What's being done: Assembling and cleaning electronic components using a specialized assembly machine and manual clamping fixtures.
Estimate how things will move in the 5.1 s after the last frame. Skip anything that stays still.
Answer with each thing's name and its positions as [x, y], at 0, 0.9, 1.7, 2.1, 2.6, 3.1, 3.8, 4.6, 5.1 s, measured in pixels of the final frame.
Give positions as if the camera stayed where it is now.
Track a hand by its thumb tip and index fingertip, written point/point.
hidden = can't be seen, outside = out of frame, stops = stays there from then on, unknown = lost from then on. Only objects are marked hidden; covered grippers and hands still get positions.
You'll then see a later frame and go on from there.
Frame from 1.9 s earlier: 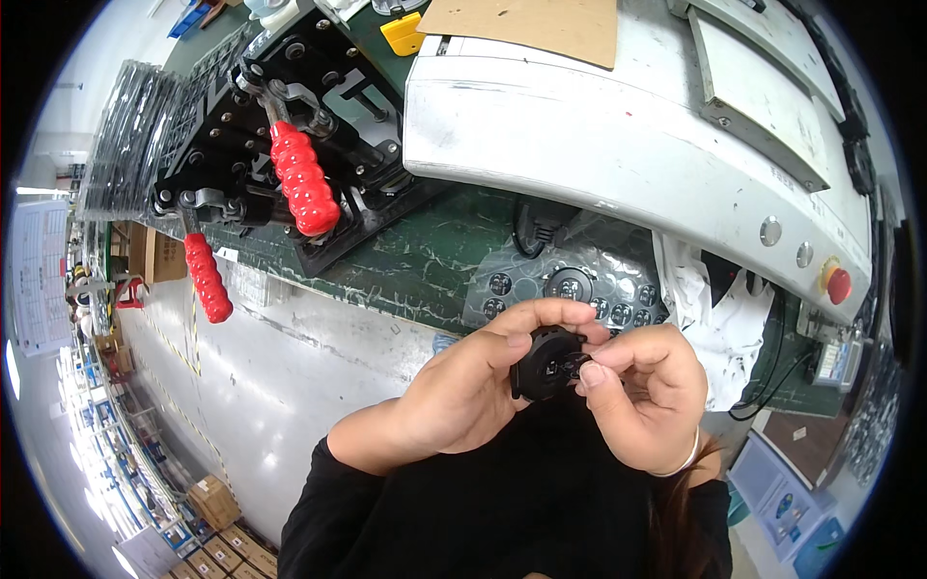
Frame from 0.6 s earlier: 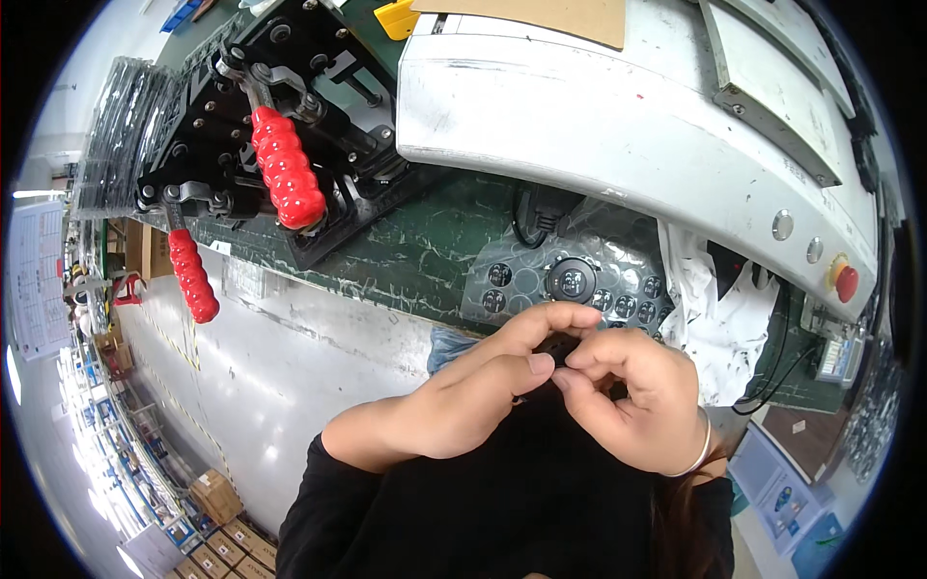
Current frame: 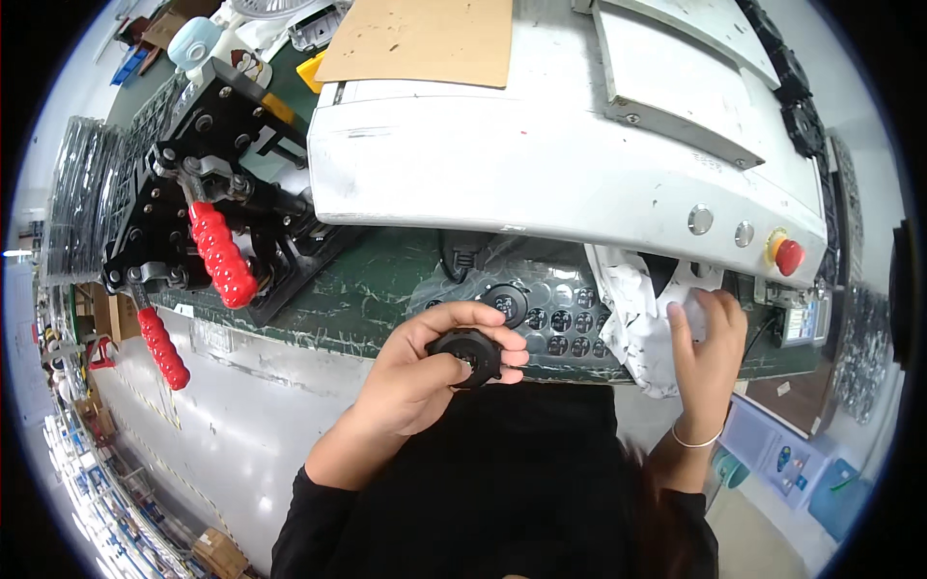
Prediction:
black angular watch case: [465, 359] [495, 353] [557, 341] [569, 324] stops
white cleaning cloth: [649, 321] [783, 376] [767, 361] [768, 360] [719, 326] [694, 338] stops
left hand: [459, 374]/[499, 318] [489, 373]/[515, 312] [553, 379]/[571, 327] [555, 358]/[570, 306] [552, 360]/[563, 339] [549, 356]/[553, 311] [549, 357]/[560, 308] [549, 361]/[543, 343] [545, 356]/[556, 303]
right hand: [695, 306]/[707, 299] [872, 370]/[871, 347] [816, 298]/[817, 295] [818, 298]/[822, 293] [629, 367]/[633, 342] [594, 373]/[581, 345] [594, 386]/[568, 356] [602, 375]/[579, 343] [596, 381]/[566, 349]

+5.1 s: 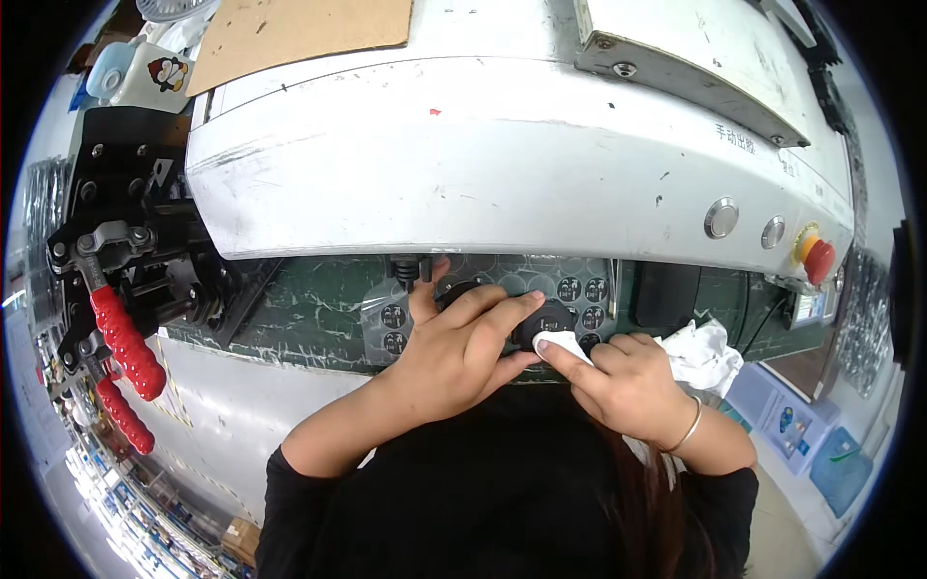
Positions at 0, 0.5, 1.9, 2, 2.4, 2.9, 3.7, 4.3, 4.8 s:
black angular watch case: [547, 327] [549, 327] [546, 329] [544, 329] [546, 333] [481, 362] [555, 328] stops
white cleaning cloth: [698, 356] [761, 360] [764, 339] [764, 338] [766, 338] [772, 334] [694, 342] stops
left hand: [527, 353]/[535, 298] [527, 356]/[532, 298] [537, 356]/[538, 295] [536, 356]/[538, 296] [538, 363]/[537, 311] outside [535, 359]/[550, 298] stops
right hand: [587, 376]/[550, 346] [805, 347]/[833, 309] [838, 300]/[838, 281] [837, 300]/[838, 280] [839, 299]/[841, 280] [845, 295]/[845, 275] [591, 362]/[563, 337] [592, 362]/[562, 329] [585, 374]/[554, 347]

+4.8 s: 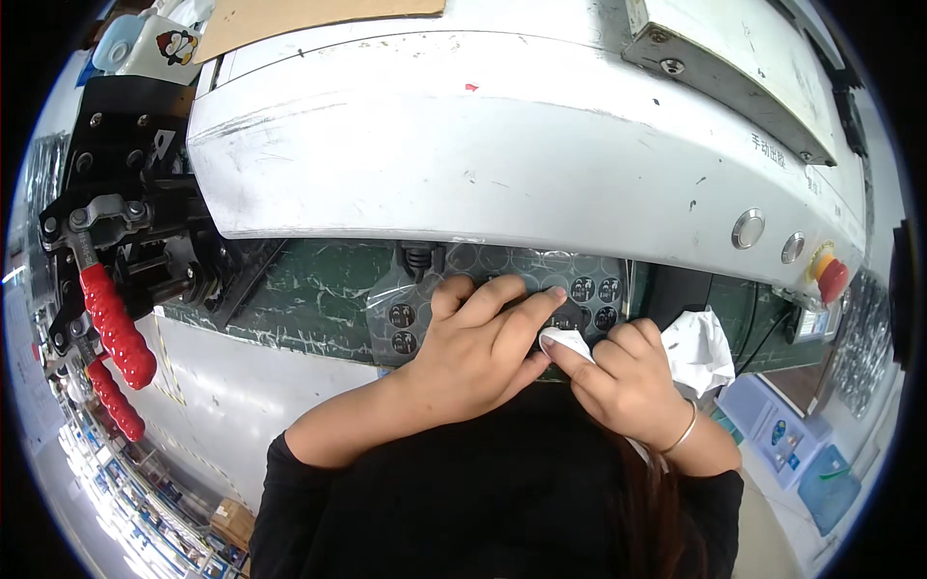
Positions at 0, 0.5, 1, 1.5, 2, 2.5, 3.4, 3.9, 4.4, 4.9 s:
black angular watch case: [562, 324] [559, 327] [554, 323] [560, 323] hidden hidden hidden [586, 336] stops
white cleaning cloth: [697, 352] [697, 355] [698, 358] [694, 361] [659, 367] [636, 352] [624, 349] [622, 338] [637, 370] [707, 384]
left hand: [540, 355]/[562, 299] [537, 357]/[556, 295] [535, 353]/[551, 288] [477, 343]/[459, 277] [473, 334]/[456, 276] [475, 337]/[459, 277] [475, 339]/[474, 312] [474, 340]/[462, 317] [467, 334]/[463, 279] [479, 336]/[478, 281]
right hand: [588, 374]/[560, 346] [592, 365]/[565, 334] [593, 366]/[559, 338] [592, 355]/[575, 318] [539, 358]/[505, 337] [541, 347]/[503, 318] [552, 358]/[507, 329] [615, 348]/[599, 304] [527, 358]/[490, 334] [766, 339]/[802, 326]

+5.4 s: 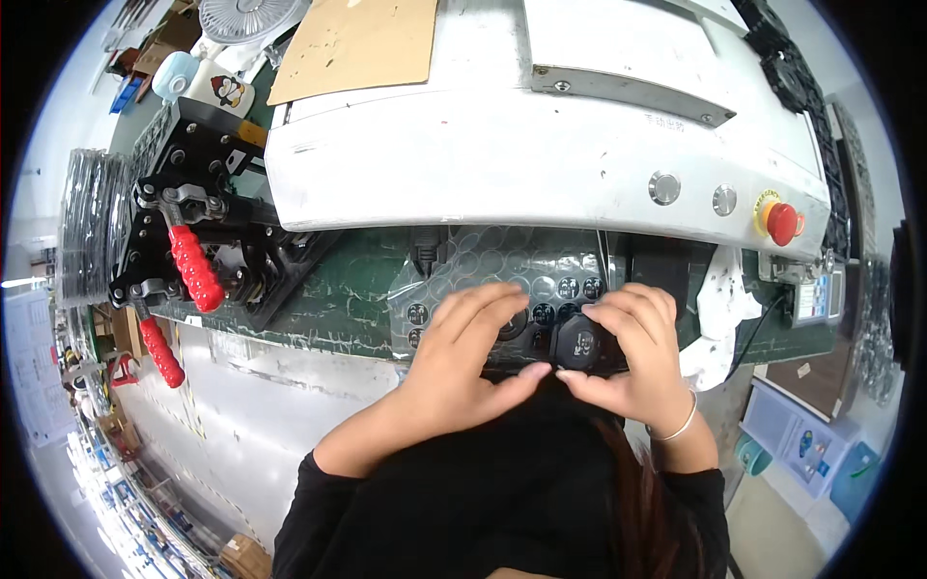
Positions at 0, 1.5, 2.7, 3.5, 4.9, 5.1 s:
black angular watch case: [582, 345] [317, 330] [311, 321] stops
red-handled toggle clamp lever: [161, 352] [175, 367] [113, 233] stops
black watch case: hidden hidden [269, 293] [249, 368] hidden hidden
black watch case: hidden hidden [231, 256] [320, 227] [263, 357] [198, 315]
left hand: [521, 348]/[525, 293] [207, 336]/[149, 320] [284, 300]/[270, 262] [271, 390]/[237, 330] [256, 365]/[257, 315] [181, 326]/[180, 307]
right hand: [578, 363]/[593, 308] [333, 347]/[314, 298] [262, 279]/[252, 263] [303, 246]/[311, 192] [304, 396]/[276, 317] [435, 366]/[396, 314]

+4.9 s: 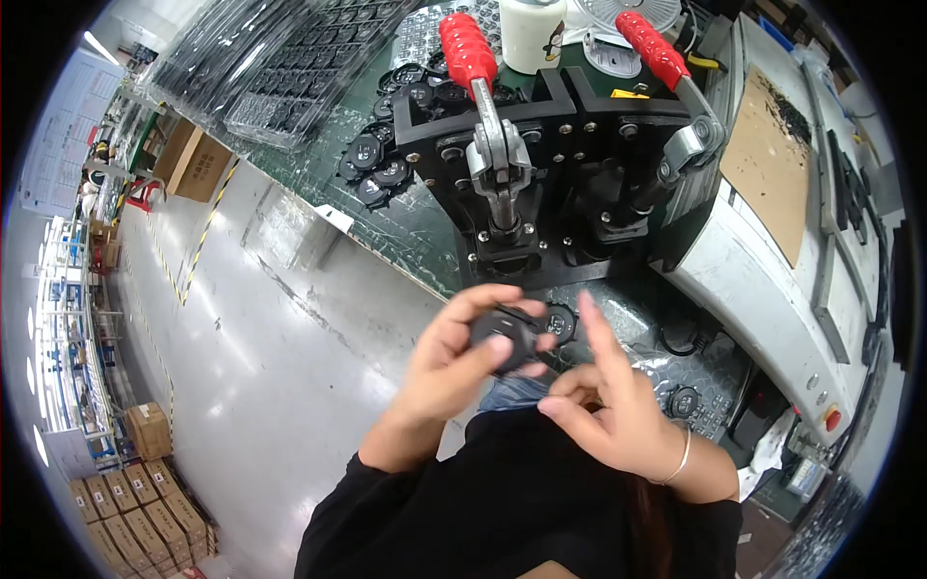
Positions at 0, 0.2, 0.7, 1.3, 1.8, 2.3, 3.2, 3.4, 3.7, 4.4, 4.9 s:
black angular watch case: [556, 324] [556, 324] [547, 324] [494, 268] [496, 267] [496, 268] [502, 261] [502, 262] [506, 261] [512, 262] [517, 262]
black round watch case: [684, 401] [685, 408] [683, 403] [616, 265] [605, 241] [604, 242] [602, 239] [603, 239] [607, 239] [669, 282] [600, 239]
red-handled toggle clamp lever: [468, 52] [468, 52] [468, 52] [468, 52] [468, 52] [468, 52] [468, 52] [468, 52] [468, 52] [426, 183] [498, 301]
red-handled toggle clamp lever: [652, 49] [652, 49] [652, 49] [652, 49] [652, 49] [652, 49] [652, 49] [652, 49] [652, 49] [748, 113] [613, 57]
black watch case: [501, 339] [355, 218] hidden hidden hidden hidden hidden hidden hidden hidden hidden
left hand: [506, 347]/[516, 291] [336, 219]/[344, 196] [543, 352]/[554, 321] [504, 294]/[492, 257] [507, 282]/[497, 246] [507, 282]/[497, 245] [506, 293]/[488, 243] [504, 292]/[483, 242] [506, 293]/[483, 240] [528, 143]/outside [596, 263]/[603, 224]
right hand: [553, 406]/[567, 315] [653, 419]/[663, 371] [673, 426]/[692, 385] [600, 291]/[616, 244] [596, 276]/[600, 242] [603, 265]/[595, 232] [604, 264]/[597, 227] [604, 266]/[595, 228] [608, 266]/[601, 226] [754, 15]/outside [640, 72]/[628, 61]

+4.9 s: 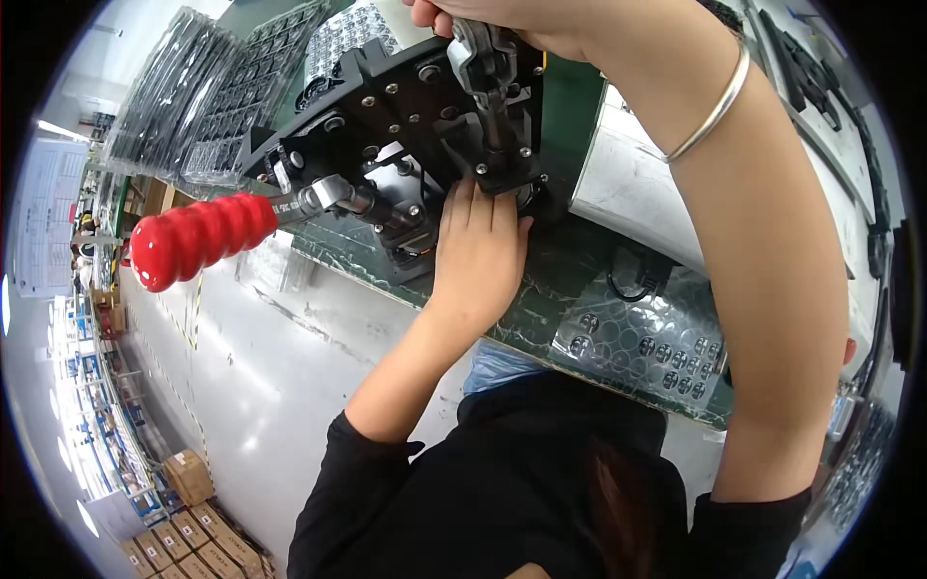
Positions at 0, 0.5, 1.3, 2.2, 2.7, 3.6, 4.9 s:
red-handled toggle clamp lever: [435, 9] [422, 5] [395, 0] outside outside [541, 181] [543, 137]
left hand: [517, 220]/[509, 178] [517, 214]/[511, 172] outside/[119, 425] [508, 215]/[504, 172] [506, 214]/[501, 175] [482, 317]/[487, 290] unknown
right hand: [465, 10]/[450, 6] outside outside outside outside [493, 178]/[485, 161] [530, 186]/[496, 156]

